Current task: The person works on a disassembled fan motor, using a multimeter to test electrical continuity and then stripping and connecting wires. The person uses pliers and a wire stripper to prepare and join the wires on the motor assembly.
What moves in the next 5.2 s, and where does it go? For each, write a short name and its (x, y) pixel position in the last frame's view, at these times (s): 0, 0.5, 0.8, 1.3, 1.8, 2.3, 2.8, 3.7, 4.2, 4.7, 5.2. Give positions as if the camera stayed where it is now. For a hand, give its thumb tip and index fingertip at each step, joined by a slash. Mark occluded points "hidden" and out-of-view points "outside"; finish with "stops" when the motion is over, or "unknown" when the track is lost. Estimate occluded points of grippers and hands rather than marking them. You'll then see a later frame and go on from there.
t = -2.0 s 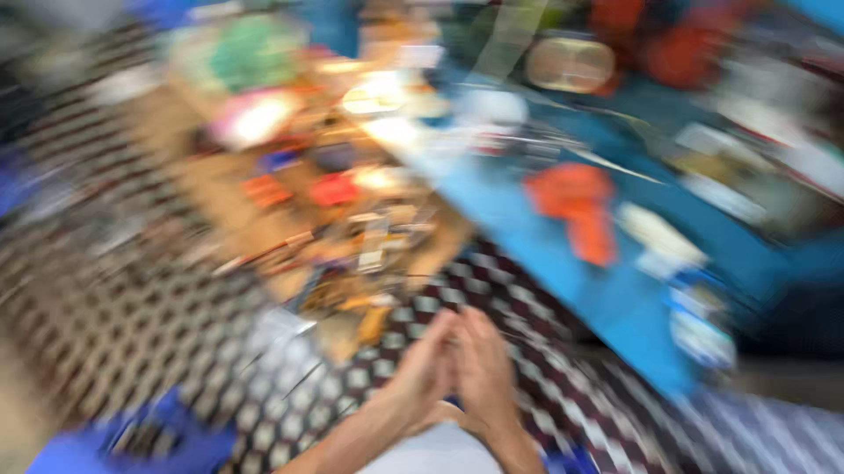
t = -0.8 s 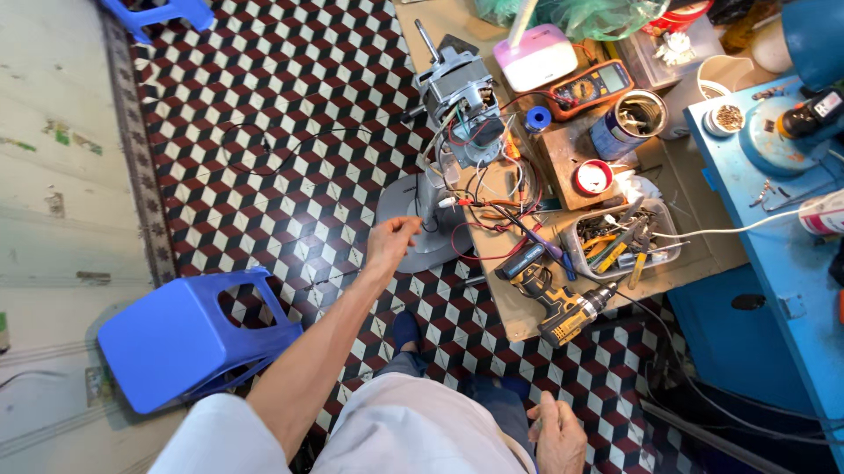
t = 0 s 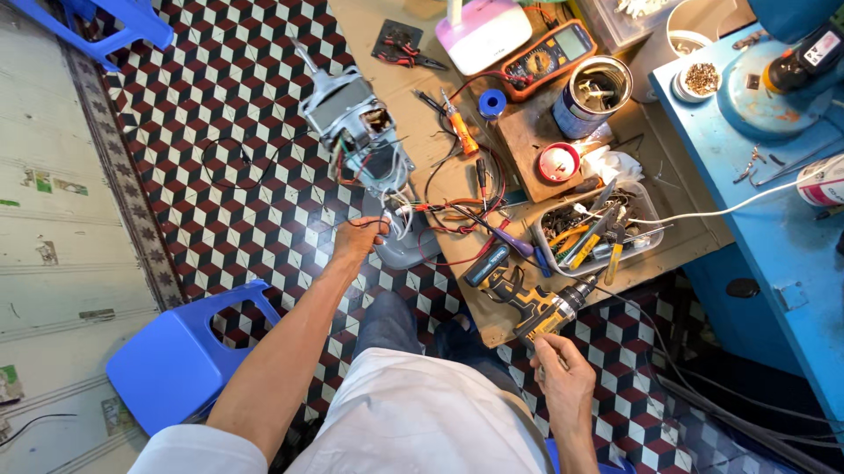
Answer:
grey pedestal fan with exposed motor and wires: (359, 132) (364, 138) (374, 134) (385, 124) (390, 111) (373, 112) (363, 116) (361, 118) (360, 118) (359, 116) (358, 110)
left hand: (387, 222)/(390, 219) (405, 210)/(406, 222) (407, 210)/(407, 219) (412, 209)/(419, 214) (415, 207)/(418, 211) (415, 210)/(415, 218) (406, 223)/(412, 232) (406, 223)/(411, 233) (407, 221)/(413, 229) (409, 217)/(413, 226) (404, 207)/(408, 221)
right hand: (541, 344)/(535, 340) (549, 345)/(544, 343) (550, 343)/(546, 343) (555, 340)/(552, 340) (538, 324)/(537, 325) (476, 219)/(476, 218) (442, 204)/(441, 201) (438, 199)/(435, 197) (439, 202)/(432, 200) (433, 199)/(434, 200) (430, 211)/(432, 209)

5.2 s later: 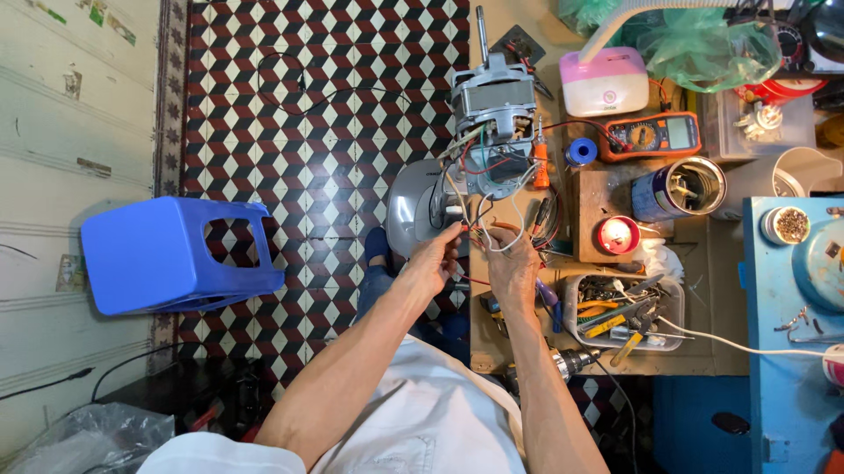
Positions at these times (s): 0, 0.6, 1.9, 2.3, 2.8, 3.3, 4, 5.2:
right hand: (486, 237)/(486, 235) (482, 237)/(483, 232) (480, 237)/(484, 234) (480, 233)/(485, 228) (479, 225)/(483, 217) (475, 231)/(480, 227) stops

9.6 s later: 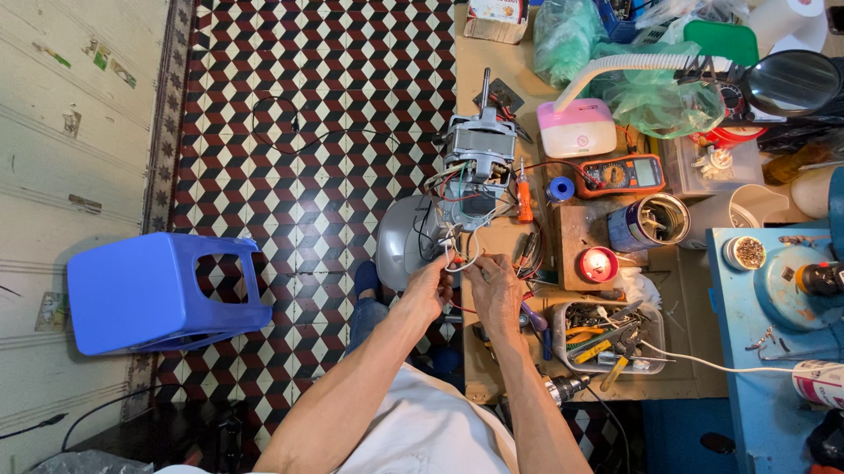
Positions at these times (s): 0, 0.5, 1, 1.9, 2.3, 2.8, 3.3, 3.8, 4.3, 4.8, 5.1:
grey pedestal fan with exposed motor and wires: (477, 166) (479, 165) (483, 165) (487, 189) stops
small crumpled grey wad: hidden hidden hidden hidden hidden hidden outside (456, 448) (436, 391) (356, 342) (395, 337)
left hand: (453, 246)/(453, 261) (453, 248)/(453, 261) (453, 248)/(455, 258) (438, 266)/(436, 269) (437, 278)/(434, 282) (408, 299)/(401, 306) (455, 468)/(460, 458) outside (440, 392)/(436, 390) (345, 350)/(347, 338) (378, 230)/(385, 241)
right hand: (467, 268)/(474, 262) (467, 266)/(471, 262) (478, 257)/(476, 260) (488, 257)/(490, 254) (506, 413)/(498, 411) outside outside outside (492, 396)/(467, 381) (392, 333)/(376, 321) (410, 322)/(403, 309)

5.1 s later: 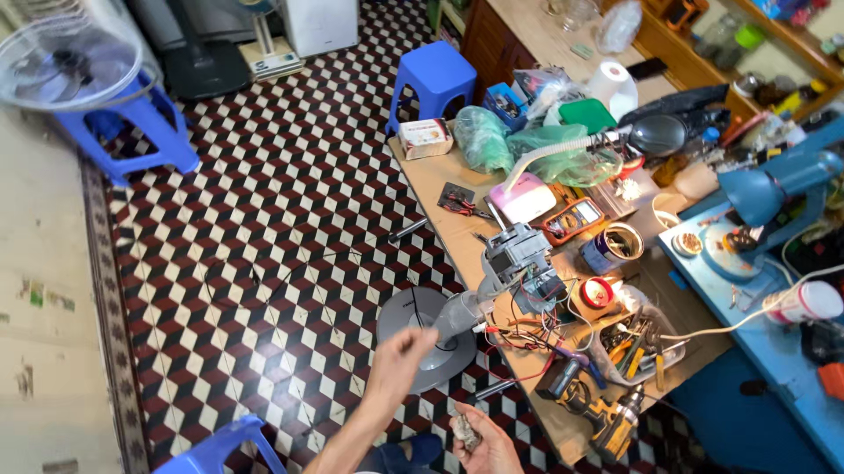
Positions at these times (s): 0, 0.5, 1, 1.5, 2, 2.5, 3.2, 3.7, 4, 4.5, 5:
grey pedestal fan with exposed motor and wires: (522, 263) (522, 263) (522, 263) (526, 289) (525, 292) (526, 300) stops
small crumpled grey wad: (464, 431) (443, 427) (413, 419) (411, 430) (407, 432) (404, 423) outside hidden hidden hidden hidden
left hand: (430, 337)/(435, 343) (474, 246)/(481, 241) (491, 250)/(499, 252) (501, 257)/(505, 266) (501, 262)/(503, 269) (491, 261)/(496, 270) outside outside outside outside outside
right hand: (472, 409)/(457, 400) (457, 409)/(445, 403) (432, 407)/(422, 402) (431, 420)/(421, 413) (427, 424)/(417, 416) (424, 417)/(417, 407) outside outside outside outside outside

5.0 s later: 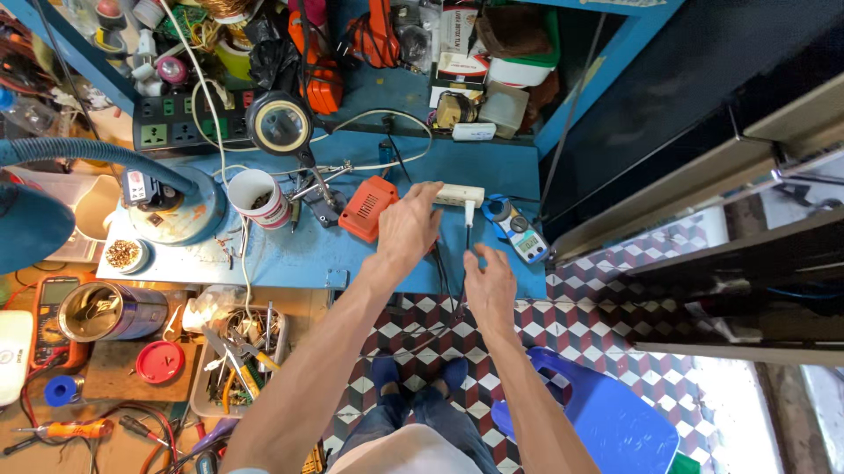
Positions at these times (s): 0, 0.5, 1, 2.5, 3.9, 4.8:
white plug with black cord: (470, 212) (468, 211) (468, 214) (464, 234) hidden hidden
left hand: (437, 212)/(438, 184) (451, 205)/(453, 199) (447, 205)/(449, 205) (461, 202)/(459, 186) outside/(278, 472) outside
right hand: (468, 255)/(476, 248) (458, 225)/(469, 238) (457, 228)/(466, 242) (454, 253)/(468, 254) outside outside

